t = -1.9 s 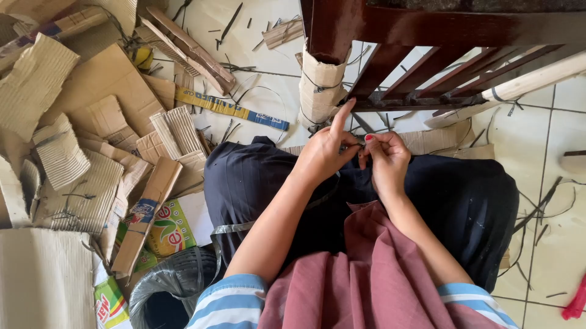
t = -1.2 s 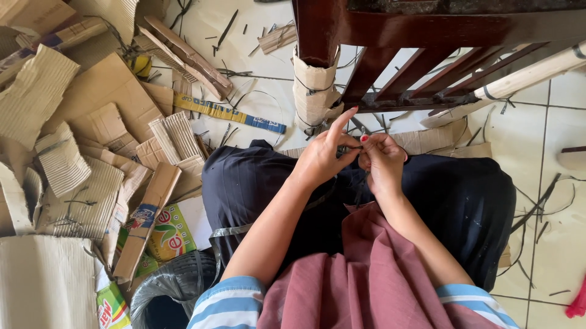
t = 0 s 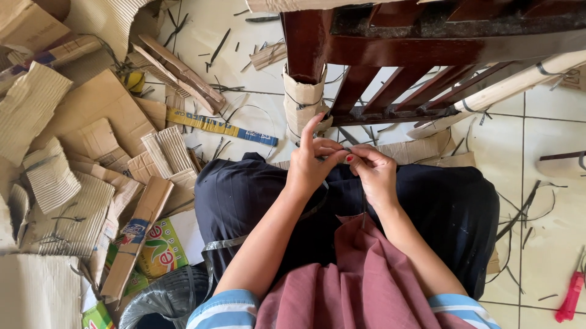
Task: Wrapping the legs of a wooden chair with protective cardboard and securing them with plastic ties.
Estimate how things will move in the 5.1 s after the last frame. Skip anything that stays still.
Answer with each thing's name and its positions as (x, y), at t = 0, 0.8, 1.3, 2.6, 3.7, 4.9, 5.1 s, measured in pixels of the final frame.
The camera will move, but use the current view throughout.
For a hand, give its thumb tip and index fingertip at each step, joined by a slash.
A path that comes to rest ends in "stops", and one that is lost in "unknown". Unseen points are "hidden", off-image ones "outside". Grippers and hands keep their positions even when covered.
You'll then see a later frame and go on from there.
black plastic tie: (348, 152) (349, 158) (347, 151) (350, 162) (342, 171) (364, 178) (348, 174)
left hand: (344, 152)/(321, 113) (343, 151)/(349, 148) (342, 147)/(341, 147) (346, 151)/(342, 157) (327, 152)/(324, 160) (308, 123)/(286, 102) (308, 122)/(287, 103)
right hand: (348, 155)/(349, 150) (355, 156)/(349, 158) (352, 155)/(349, 148) (352, 163)/(350, 156) (350, 167)/(359, 181) (357, 160)/(361, 173) (343, 158)/(345, 167)

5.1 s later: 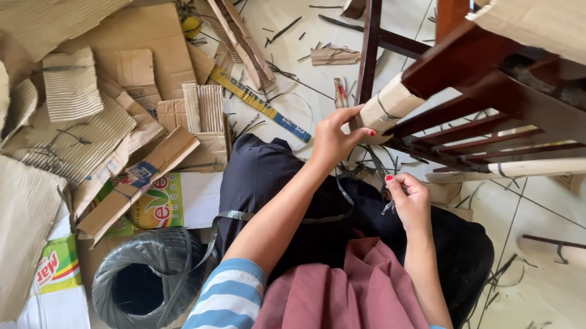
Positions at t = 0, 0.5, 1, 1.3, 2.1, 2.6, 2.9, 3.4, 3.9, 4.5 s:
black plastic tie: (386, 192) (389, 179) (430, 217) (481, 233) (443, 182) (439, 159) (429, 159) (423, 159) (400, 163) (388, 164)
left hand: (373, 131)/(360, 106) (391, 151)/(393, 140) (404, 157)/(409, 140) (398, 182)/(397, 155) (407, 143)/(405, 109) (418, 138)/(425, 130) (397, 129)/(396, 123) (380, 132)/(374, 128) (371, 134)/(367, 131) (363, 151)/(359, 149)
right hand: (387, 176)/(385, 185) (390, 177)/(399, 183) (433, 222)/(433, 211) (487, 238)/(487, 238) (459, 180)/(459, 179) (465, 174)/(466, 174) (458, 175)/(460, 174) (458, 178)/(458, 179) (437, 184)/(438, 177) (412, 176)/(430, 175)

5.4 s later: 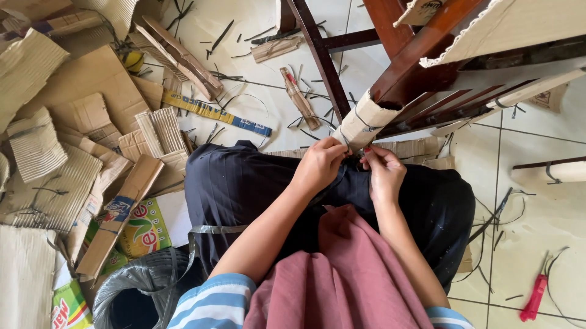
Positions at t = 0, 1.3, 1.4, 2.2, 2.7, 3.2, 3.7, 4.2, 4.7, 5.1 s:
black plastic tie: (352, 152) (354, 147) (355, 149) (348, 147) (343, 158) (344, 146) (341, 134) (336, 133) (340, 137) (347, 144)
left hand: (344, 152)/(350, 149) (353, 154)/(357, 157) (351, 152)/(359, 155) (345, 140)/(350, 140) (337, 151)/(338, 151) (317, 123)/(324, 126) (329, 114)/(331, 109) (301, 108)/(305, 108) (325, 130)/(327, 135) (342, 138)/(338, 141)
right hand: (367, 150)/(369, 147) (358, 158)/(357, 150) (355, 159)/(355, 150) (353, 156)/(348, 153) (347, 156)/(347, 155) (365, 153)/(366, 158) (345, 163)/(344, 165) (353, 156)/(352, 160) stops

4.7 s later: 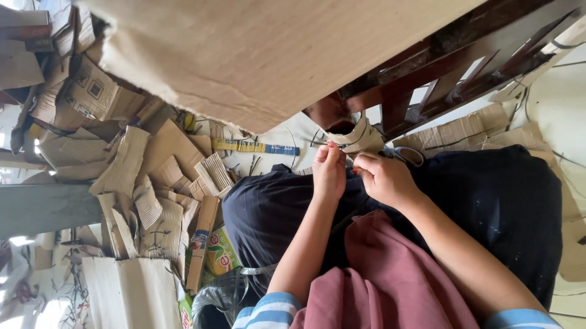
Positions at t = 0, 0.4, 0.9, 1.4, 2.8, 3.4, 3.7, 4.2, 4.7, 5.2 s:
black-handled scissors: (403, 155) (403, 155) (403, 155) (403, 155) (403, 155) (403, 155) (403, 155) (395, 155) (424, 168) (433, 206)
black plastic tie: (346, 146) (351, 154) (343, 158) (347, 150) (349, 150) (356, 147) (358, 162) (356, 159) (348, 158) (347, 158)
left hand: (333, 141)/(336, 146) (341, 151)/(338, 155) (344, 156)/(346, 154) (338, 154)/(338, 158) (340, 154)/(328, 136) (326, 143)/(316, 144) (351, 160)/(355, 160) (339, 164)/(346, 166) (329, 163)/(336, 172) (325, 164)/(334, 174)
right hand: (354, 166)/(359, 172) (355, 170)/(356, 171) (329, 171)/(333, 175) (341, 155)/(342, 154) (341, 156)/(338, 158) (365, 158)/(365, 159) (349, 177)/(349, 177) (403, 167)/(409, 156) (432, 203)/(466, 189) (465, 227)/(457, 239)

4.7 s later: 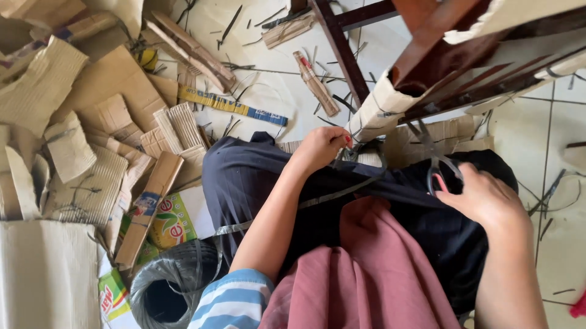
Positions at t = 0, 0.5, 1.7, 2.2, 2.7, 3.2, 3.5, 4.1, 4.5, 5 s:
dark wooden chair: (449, 50) (449, 50) (449, 50) (449, 50) (449, 50) (449, 50) (449, 50) (449, 50) outside outside
black-handled scissors: (436, 160) (428, 197) (382, 176) (343, 177) (352, 174) (363, 179) (349, 165) (353, 161) stops
black plastic tie: (353, 139) (353, 139) (348, 137) (339, 138) (340, 142) (341, 146) (335, 145) stops
left hand: (343, 139)/(349, 150) (338, 140)/(345, 152) (333, 150)/(337, 159) (325, 143)/(318, 133) (330, 155)/(326, 150) (338, 193)/(340, 176) (310, 132)/(313, 131) (323, 106)/(310, 95) (336, 36)/(325, 9) (356, 28)/(345, 18)
right hand: (438, 193)/(464, 185) (451, 218)/(443, 229) (397, 188)/(389, 203) (356, 189)/(353, 178) (347, 184)/(350, 174) (354, 181)/(354, 169) (353, 180)/(353, 168) (359, 126)/(392, 117) (371, 91)/(413, 107) (372, 99)/(401, 119)

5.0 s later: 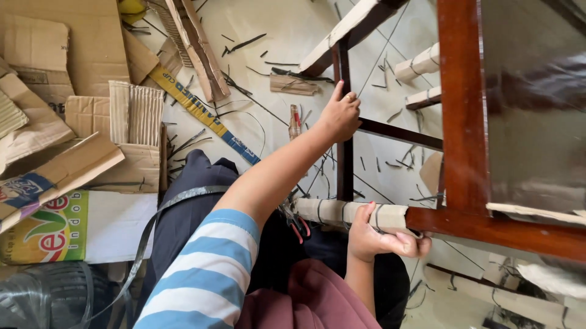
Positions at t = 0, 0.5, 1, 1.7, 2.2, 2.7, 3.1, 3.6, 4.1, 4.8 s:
dark wooden chair: (467, 142) (462, 146) (439, 128) (465, 128) (421, 132) stops
black-handled scissors: (294, 218) (294, 218) (294, 218) (281, 201) (287, 213) (286, 208) (306, 206) (317, 182) (288, 148) (312, 217)
left hand: (362, 124)/(357, 112) (324, 157)/(318, 143) (318, 171)/(303, 151) (296, 251)/(302, 228) (303, 243)/(298, 238) (301, 243)/(298, 231) (306, 253)/(305, 243) (319, 258)/(317, 247) (322, 266)/(319, 252) (322, 279)/(319, 260)
right hand: (378, 204)/(400, 236) (371, 254)/(399, 286) (384, 246)/(425, 269) (437, 228)/(480, 244) (306, 234)/(310, 226) (302, 228)/(310, 218) (313, 221)/(318, 214) (319, 183)/(323, 180) (284, 160)/(292, 160) (310, 216)/(315, 231)

